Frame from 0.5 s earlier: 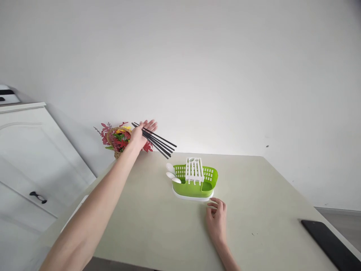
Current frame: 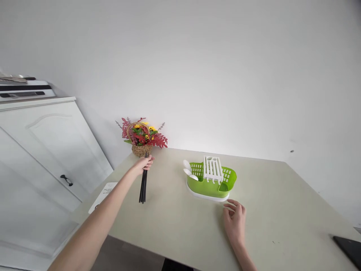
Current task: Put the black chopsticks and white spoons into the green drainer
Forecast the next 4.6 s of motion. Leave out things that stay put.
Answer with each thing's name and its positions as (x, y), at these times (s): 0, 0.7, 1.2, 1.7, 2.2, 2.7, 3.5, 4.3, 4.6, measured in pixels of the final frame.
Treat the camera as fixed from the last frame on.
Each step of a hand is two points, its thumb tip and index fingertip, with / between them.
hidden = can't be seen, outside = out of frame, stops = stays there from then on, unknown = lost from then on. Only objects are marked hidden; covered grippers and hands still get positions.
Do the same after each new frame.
black chopsticks bunch: (164, 154) (142, 193) (143, 199) (141, 197) (149, 190) (165, 184) stops

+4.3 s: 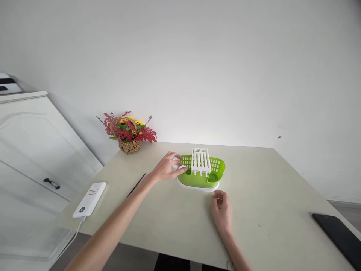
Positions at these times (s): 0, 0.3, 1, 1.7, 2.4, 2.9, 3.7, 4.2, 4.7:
white spoons bunch: (178, 167) (180, 167) (183, 162) (186, 159) (184, 157) (177, 136) (151, 181) (154, 191) (159, 194)
left hand: (186, 169)/(185, 168) (188, 169)/(188, 169) (187, 163)/(183, 166) (190, 158)/(184, 163) (189, 145)/(186, 148) (177, 119)/(175, 123) (163, 168)/(157, 173) (166, 176)/(162, 182) (165, 177)/(163, 182)

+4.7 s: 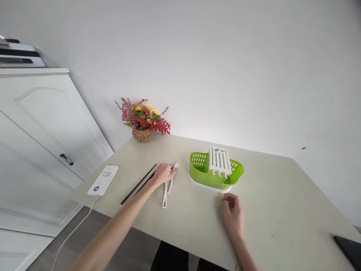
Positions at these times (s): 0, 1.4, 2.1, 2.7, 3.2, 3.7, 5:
green and white drainer: (215, 171) (216, 169) (189, 148) (174, 147) stops
left hand: (176, 168)/(173, 173) (238, 172)/(233, 154) (197, 144)/(196, 135) (179, 143)/(179, 133) (194, 201)/(194, 206) (197, 220)/(189, 236) (197, 219)/(190, 235)
right hand: (225, 201)/(224, 197) (226, 201)/(224, 196) (226, 200)/(224, 197) (224, 205)/(221, 203) (223, 214)/(220, 212) (224, 219)/(221, 217) (224, 219)/(221, 218)

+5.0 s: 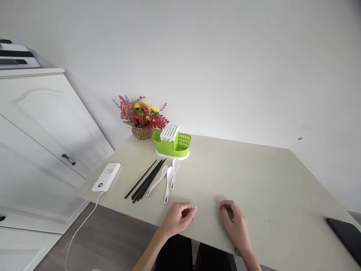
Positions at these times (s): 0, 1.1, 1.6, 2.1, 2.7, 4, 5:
black chopsticks bunch: (147, 180) (147, 180) (147, 180) (149, 178) (150, 176) (156, 164) (201, 182)
left hand: (197, 209)/(191, 224) (197, 209)/(191, 223) (177, 208)/(175, 221) (145, 187)/(139, 180) (147, 183)/(144, 177) (151, 175)/(154, 172) (196, 191)/(200, 186)

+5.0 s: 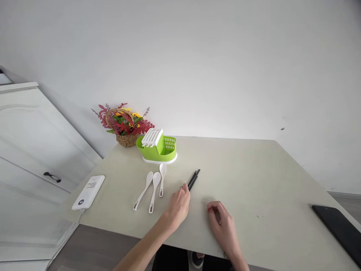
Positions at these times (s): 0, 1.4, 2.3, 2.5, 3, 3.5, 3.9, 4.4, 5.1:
black chopsticks bunch: (189, 187) (181, 196) stops
white spoons bunch: (154, 184) (155, 185) (157, 179) (155, 180) (151, 183) (154, 182) (194, 189) (212, 193) (218, 197)
left hand: (183, 198)/(188, 192) (157, 203)/(147, 190) (157, 191)/(151, 180) (153, 193)/(150, 181) (146, 194)/(148, 186) (146, 197)/(151, 189) (183, 203)/(189, 193) (199, 212)/(209, 198) (205, 217)/(212, 199)
right hand: (211, 209)/(208, 211) (209, 212)/(208, 212) (210, 211)/(208, 213) (209, 212)/(208, 213) (210, 212)/(208, 213) (210, 211)/(208, 212) (213, 208)/(212, 205) (218, 204)/(226, 190) (220, 204)/(227, 192)

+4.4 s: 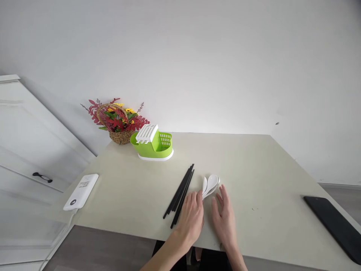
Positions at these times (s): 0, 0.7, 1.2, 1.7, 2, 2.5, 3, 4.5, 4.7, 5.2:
white spoons bunch: (208, 189) (214, 192) (211, 197) stops
green and white drainer: (152, 144) (152, 144) (152, 144) (152, 144) (157, 144) (202, 144) (215, 152) (213, 155) stops
left hand: (195, 208)/(205, 194) (201, 212)/(209, 195) (208, 223)/(205, 197) (158, 152)/(152, 140) (164, 144)/(160, 133) (203, 152)/(212, 137) (208, 156)/(224, 144) (169, 207)/(168, 202) (169, 207)/(168, 202) (167, 204)/(166, 201)
right hand: (214, 200)/(222, 186) (216, 200)/(223, 187) (224, 206)/(230, 193) (232, 209)/(237, 199) (232, 208)/(235, 198) (232, 207)/(236, 196) (233, 208)/(236, 197) (234, 212)/(233, 203) stops

